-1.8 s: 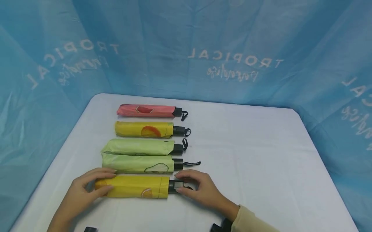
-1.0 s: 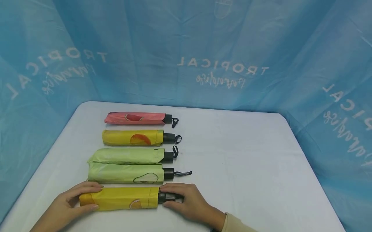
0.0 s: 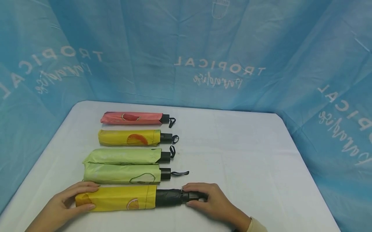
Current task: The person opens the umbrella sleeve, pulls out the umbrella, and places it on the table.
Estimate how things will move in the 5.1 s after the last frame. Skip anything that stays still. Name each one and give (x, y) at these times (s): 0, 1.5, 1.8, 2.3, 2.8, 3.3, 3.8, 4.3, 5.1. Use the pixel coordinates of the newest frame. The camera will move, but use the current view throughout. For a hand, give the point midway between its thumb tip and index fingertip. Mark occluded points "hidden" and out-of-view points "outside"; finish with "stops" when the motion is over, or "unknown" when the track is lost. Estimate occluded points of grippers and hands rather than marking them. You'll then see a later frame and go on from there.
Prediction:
black umbrella with yellow and orange tip: (173, 197) (200, 194) (206, 193) (215, 193) (198, 192) stops
left hand: (95, 195) (94, 195) (93, 194) (92, 194) (87, 190) (82, 166) (97, 162) (96, 163) (99, 171)
right hand: (181, 196) (220, 195) (229, 193) (238, 193) (243, 185) (226, 165) (175, 165) (158, 173) (157, 172)

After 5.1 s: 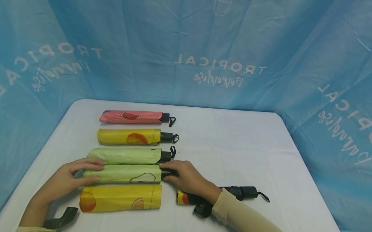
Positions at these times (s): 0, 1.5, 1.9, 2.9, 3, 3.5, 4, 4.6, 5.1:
black and pink umbrella: (167, 173) (175, 172) (182, 172) (190, 173) (191, 173) (197, 173) (202, 172) (211, 170) (193, 172)
left hand: (99, 172) (99, 170) (99, 170) (97, 172) (97, 172) (98, 172) (98, 171) (97, 168) (83, 160)
right hand: (157, 172) (175, 171) (184, 171) (200, 173) (202, 173) (213, 173) (225, 173) (235, 172) (238, 163)

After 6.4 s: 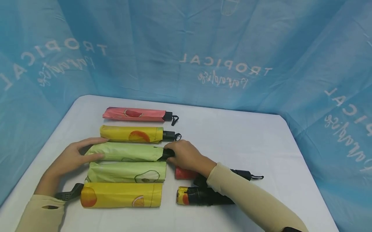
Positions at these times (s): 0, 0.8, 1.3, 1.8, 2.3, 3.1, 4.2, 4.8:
black umbrella with yellow patterned tip: (167, 154) (168, 150) (169, 151) (173, 151) (176, 151) (181, 151) (188, 153) (194, 154)
right hand: (162, 153) (161, 151) (165, 152) (171, 152) (178, 152) (188, 153) (205, 154) (213, 155)

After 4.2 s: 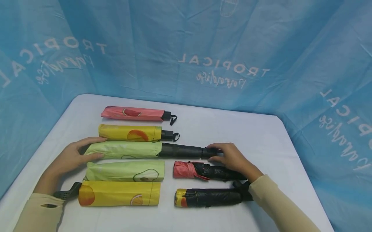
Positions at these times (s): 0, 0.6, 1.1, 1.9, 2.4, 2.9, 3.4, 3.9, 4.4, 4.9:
black umbrella with yellow patterned tip: (187, 151) (193, 152) (198, 152) (204, 151) (205, 153) (190, 150) stops
black umbrella with yellow tip: (167, 135) (167, 135) (167, 135) (167, 135) (167, 135) (167, 135) (167, 135) (167, 133) (171, 133) (174, 133)
left hand: (101, 147) (101, 147) (101, 146) (102, 147) (101, 146) (89, 137) (99, 129) (107, 130) stops
right hand: (204, 154) (211, 155) (219, 156) (226, 156) (228, 156) (221, 139) (171, 129) (160, 135) (166, 135) (175, 134)

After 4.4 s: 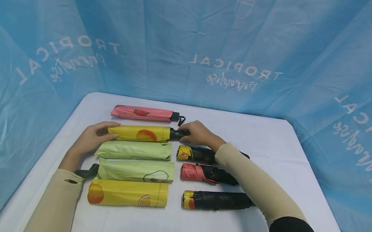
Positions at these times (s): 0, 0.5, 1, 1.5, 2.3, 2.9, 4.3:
black umbrella with yellow tip: (179, 134) (183, 134) (187, 135) (191, 135) (198, 136) (205, 137) (217, 140)
left hand: (116, 130) (116, 130) (117, 130) (116, 129) (116, 130) (116, 130) (108, 120)
right hand: (175, 136) (183, 135) (189, 136) unknown

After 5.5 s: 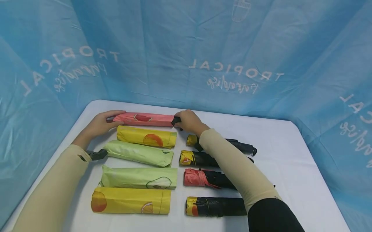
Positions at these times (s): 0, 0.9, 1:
black folded umbrella: (177, 121) (184, 122) (185, 122)
right hand: (170, 122) (187, 123) (189, 123)

